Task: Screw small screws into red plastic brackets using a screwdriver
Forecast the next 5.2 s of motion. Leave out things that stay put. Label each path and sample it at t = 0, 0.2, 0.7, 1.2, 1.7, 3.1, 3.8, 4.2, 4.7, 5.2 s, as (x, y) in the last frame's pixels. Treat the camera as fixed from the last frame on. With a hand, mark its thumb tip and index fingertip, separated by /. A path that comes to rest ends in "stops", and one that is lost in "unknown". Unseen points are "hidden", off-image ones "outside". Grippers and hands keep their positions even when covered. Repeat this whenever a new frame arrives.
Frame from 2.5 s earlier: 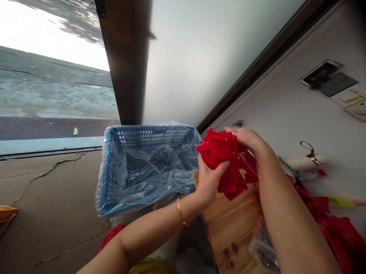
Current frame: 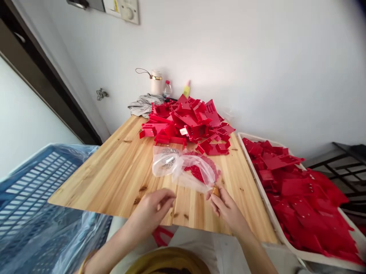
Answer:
small amber-handled screwdriver: (216, 191) (215, 195) (216, 198) (186, 188) (185, 186) (179, 179) (177, 178) (184, 176) (187, 180) (162, 170)
red plastic bracket: hidden hidden hidden hidden hidden hidden hidden (158, 126) (158, 123) (147, 143)
left hand: (174, 198)/(176, 202) (191, 174)/(195, 176) (196, 173)/(196, 175) (181, 175)/(182, 177) (179, 175)/(181, 178) (169, 163)/(169, 165) (172, 169)/(172, 170) (176, 162)/(176, 159) (152, 131)/(153, 126) (146, 154)/(145, 149)
right hand: (213, 192)/(209, 188) (212, 196)/(208, 194) (213, 199)/(207, 196) (186, 192)/(180, 180) (185, 190)/(179, 179) (178, 181)/(174, 181) (177, 181)/(172, 178) (183, 179)/(178, 174) (186, 182)/(180, 177) (162, 173)/(156, 171)

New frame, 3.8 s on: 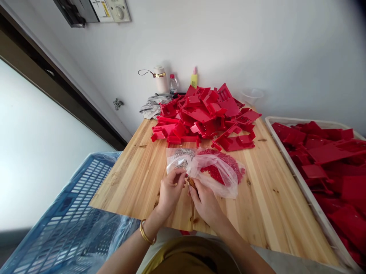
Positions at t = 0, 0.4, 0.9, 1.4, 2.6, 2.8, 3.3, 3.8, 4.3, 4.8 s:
small amber-handled screwdriver: (192, 183) (199, 181) (202, 185) (173, 177) (173, 185) (172, 185) (173, 189) (171, 187) (173, 188) (183, 191)
red plastic bracket: hidden (163, 130) (165, 125) (151, 153) (158, 173) (158, 175) (156, 179) (154, 183) (152, 186) (159, 179)
left hand: (184, 174)/(185, 174) (187, 167)/(187, 163) (162, 133)/(162, 129) (155, 162)/(155, 156) (162, 185)/(160, 179) (162, 186)/(161, 179) (163, 190)/(161, 184) (159, 190)/(160, 183) (162, 190)/(164, 183) (172, 190)/(170, 188)
right hand: (191, 186)/(186, 182) (198, 185)/(191, 178) (201, 188)/(194, 181) (173, 181)/(167, 178) (173, 189)/(171, 187) (175, 189)/(174, 183) (172, 194)/(173, 204) (174, 193)/(173, 191) (177, 193)/(175, 186) (181, 194)/(180, 191)

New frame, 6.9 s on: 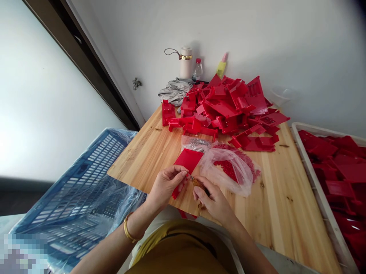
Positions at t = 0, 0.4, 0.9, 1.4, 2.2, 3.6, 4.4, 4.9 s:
small amber-handled screwdriver: (198, 184) (200, 179) (200, 182) (199, 181) (199, 183) (191, 183) (188, 182) (187, 181)
red plastic bracket: (186, 166) (186, 166) (186, 166) (186, 166) (186, 166) (187, 172) (181, 170) (179, 169)
left hand: (187, 171)/(188, 174) (193, 168)/(193, 172) (193, 166)/(192, 169) (192, 168)/(192, 169) (192, 173)/(193, 173) (181, 182)/(184, 172) (179, 184)/(180, 174) (178, 183)/(178, 175)
right hand: (195, 186)/(189, 182) (198, 182)/(195, 175) (198, 186)/(195, 176) (198, 185)/(195, 175) (198, 187)/(193, 175) (193, 187)/(190, 180) (194, 186)/(192, 177) (190, 186)/(187, 180)

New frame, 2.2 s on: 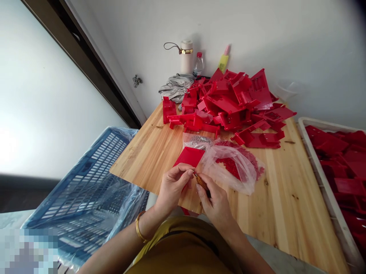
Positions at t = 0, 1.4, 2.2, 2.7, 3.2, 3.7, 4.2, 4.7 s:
small amber-handled screwdriver: (200, 181) (193, 181) (189, 180) (188, 180) (187, 178) (189, 175) (185, 179) (191, 191)
red plastic bracket: (188, 159) (188, 169) (185, 168) (182, 167) (182, 165) (184, 165) (181, 159) (171, 149)
left hand: (193, 171)/(195, 172) (183, 181)/(185, 170) (180, 182)/(181, 172) (179, 181)/(179, 173) (177, 180)/(177, 173) (180, 176)/(180, 168) (175, 175)/(175, 169) unknown
right hand: (200, 185)/(195, 174) (194, 186)/(191, 178) (196, 184)/(193, 176) (191, 185)/(189, 178) (190, 181)/(186, 181) (188, 179)/(186, 182) (181, 172)/(180, 183) (189, 193)/(186, 201)

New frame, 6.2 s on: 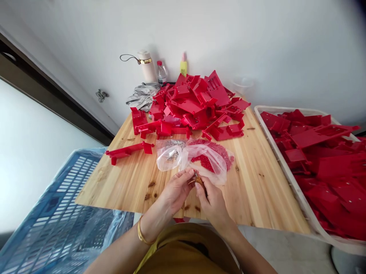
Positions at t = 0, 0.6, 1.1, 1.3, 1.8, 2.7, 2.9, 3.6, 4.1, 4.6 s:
small amber-handled screwdriver: (198, 180) (196, 174) (187, 175) (182, 176) (181, 176) (176, 173) (170, 172) (169, 179) (165, 182) (160, 189)
red plastic bracket: (150, 128) (150, 128) (150, 128) (150, 128) (150, 128) (136, 124) (154, 151) (166, 167) (164, 171) (152, 163)
left hand: (194, 172)/(196, 173) (174, 157)/(177, 158) (174, 160)/(177, 160) (176, 165)/(178, 165) (176, 168)/(178, 169) (139, 138)/(139, 128) (154, 163)/(155, 155) (159, 179)/(161, 171) (156, 185)/(160, 173) (137, 176)/(142, 164)
right hand: (198, 184)/(193, 176) (194, 177)/(190, 177) (186, 177)/(182, 174) (181, 177)/(177, 177) (181, 179)/(176, 175) (175, 177)/(170, 174) (169, 176)/(165, 172) (169, 183)/(166, 183) (164, 186)/(163, 190) (157, 192)/(163, 202)

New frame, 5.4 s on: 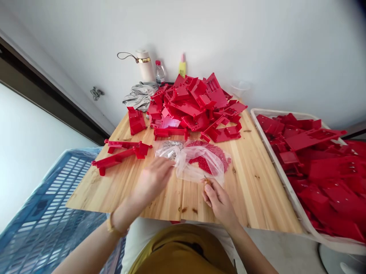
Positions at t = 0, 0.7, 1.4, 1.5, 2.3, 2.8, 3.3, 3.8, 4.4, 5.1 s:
small amber-handled screwdriver: (208, 182) (211, 181) (202, 183) (201, 183) (200, 184) (198, 182) (197, 184) (197, 189) (195, 190) (190, 187)
left hand: (169, 167)/(172, 165) (198, 167)/(199, 167) (195, 173)/(196, 174) (194, 172)/(195, 174) (191, 174)/(194, 177) (195, 178)/(197, 176) (191, 175)/(193, 179) (186, 180)/(189, 180) (186, 186)/(188, 181) (172, 160)/(176, 161)
right hand: (205, 184)/(199, 186) (210, 183)/(204, 184) (201, 186)/(194, 181) (200, 186)/(194, 181) (198, 186)/(193, 183) (198, 185)/(195, 192) (197, 186)/(193, 191) (196, 192)/(194, 197) (194, 193)/(188, 192) (188, 189)/(183, 189)

